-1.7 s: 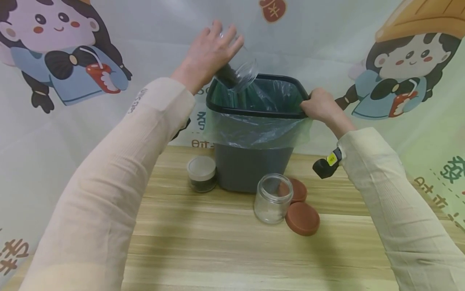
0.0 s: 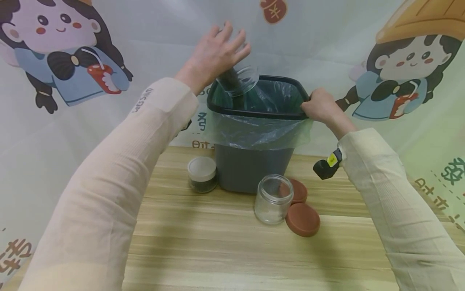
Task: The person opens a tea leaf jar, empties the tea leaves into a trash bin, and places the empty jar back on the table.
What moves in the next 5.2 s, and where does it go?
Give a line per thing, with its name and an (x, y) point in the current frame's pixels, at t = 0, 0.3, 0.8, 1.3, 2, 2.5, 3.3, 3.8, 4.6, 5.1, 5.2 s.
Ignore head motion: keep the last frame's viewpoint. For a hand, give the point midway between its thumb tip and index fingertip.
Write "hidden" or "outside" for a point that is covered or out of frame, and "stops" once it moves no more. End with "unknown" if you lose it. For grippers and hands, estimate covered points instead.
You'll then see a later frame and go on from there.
large clear jar: (234, 65) (232, 66) (233, 65) (235, 65) (239, 66) (242, 69) (252, 80) (252, 82) (251, 71) stops
left hand: (226, 55) (227, 54) (229, 54) (231, 55) (238, 59) (241, 63) (244, 76) (242, 78) (240, 65) stops

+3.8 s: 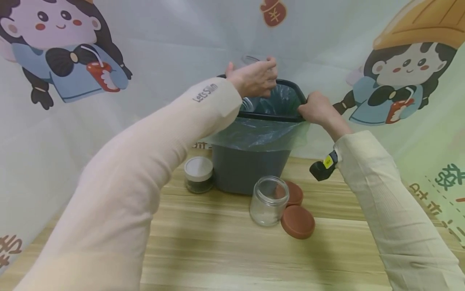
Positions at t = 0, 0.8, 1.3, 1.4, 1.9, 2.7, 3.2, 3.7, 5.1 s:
large clear jar: (251, 83) (250, 73) (248, 71) (247, 71) (236, 68) (245, 76) (245, 82) (243, 83) (240, 66)
left hand: (241, 79) (239, 66) (239, 62) (237, 63) (235, 57) (240, 68) (239, 75) (241, 75) (231, 80)

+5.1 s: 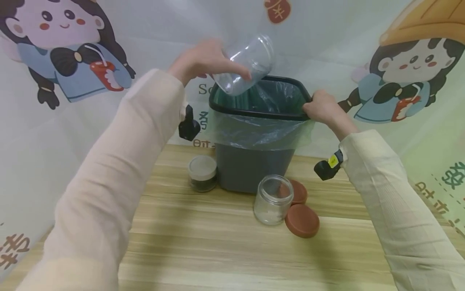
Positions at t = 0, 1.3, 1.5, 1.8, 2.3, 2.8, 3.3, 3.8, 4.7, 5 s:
large clear jar: (244, 65) (175, 83) (164, 100) (171, 131) (200, 166) (221, 186) (228, 193) (235, 197) (239, 198) (239, 199)
left hand: (234, 79) (182, 96) (173, 110) (180, 139) (200, 170) (217, 188) (222, 195) (226, 199) (229, 199) (224, 200)

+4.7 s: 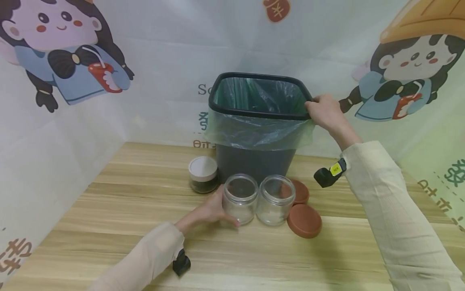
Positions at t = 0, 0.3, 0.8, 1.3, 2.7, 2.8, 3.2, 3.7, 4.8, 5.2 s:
small jar of tea leaves: (203, 179) (203, 179) (203, 179) (203, 179) (204, 181) (203, 183) (201, 194) (200, 214) (215, 239) (228, 242)
white jar lid: (203, 167) (203, 167) (203, 167) (203, 167) (203, 169) (202, 172) (199, 182) (199, 202) (215, 225) (227, 229)
left hand: (230, 200) (225, 201) (202, 182) (190, 173) (199, 171) (198, 173) (196, 183) (196, 200) (210, 224) (222, 228)
right hand: (298, 108) (296, 103) (303, 105) (302, 158) (216, 218) (214, 216) (211, 213) (210, 211) (217, 222) (225, 224)

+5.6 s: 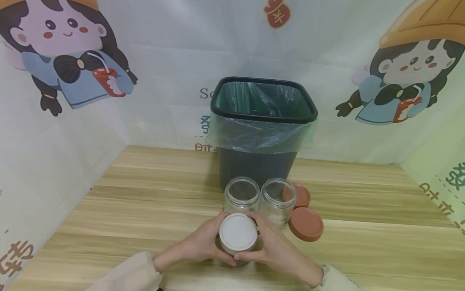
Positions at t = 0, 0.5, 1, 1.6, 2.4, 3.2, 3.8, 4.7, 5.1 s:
white jar lid: (238, 233) (242, 233) (246, 235) stops
left hand: (232, 234) (236, 234) (240, 236) stops

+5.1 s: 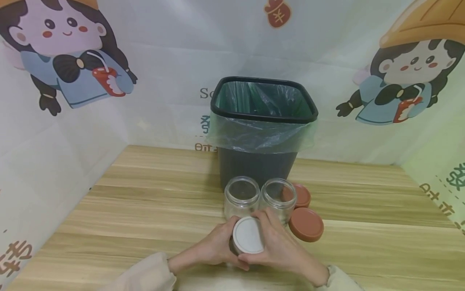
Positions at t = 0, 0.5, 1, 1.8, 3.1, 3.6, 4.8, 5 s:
white jar lid: (249, 236) (251, 236) (252, 238) (250, 237) (257, 232) (277, 244) (307, 256) (307, 253)
right hand: (238, 229) (240, 229) (241, 230) (239, 231) (245, 225) (262, 235) (291, 248) (291, 247)

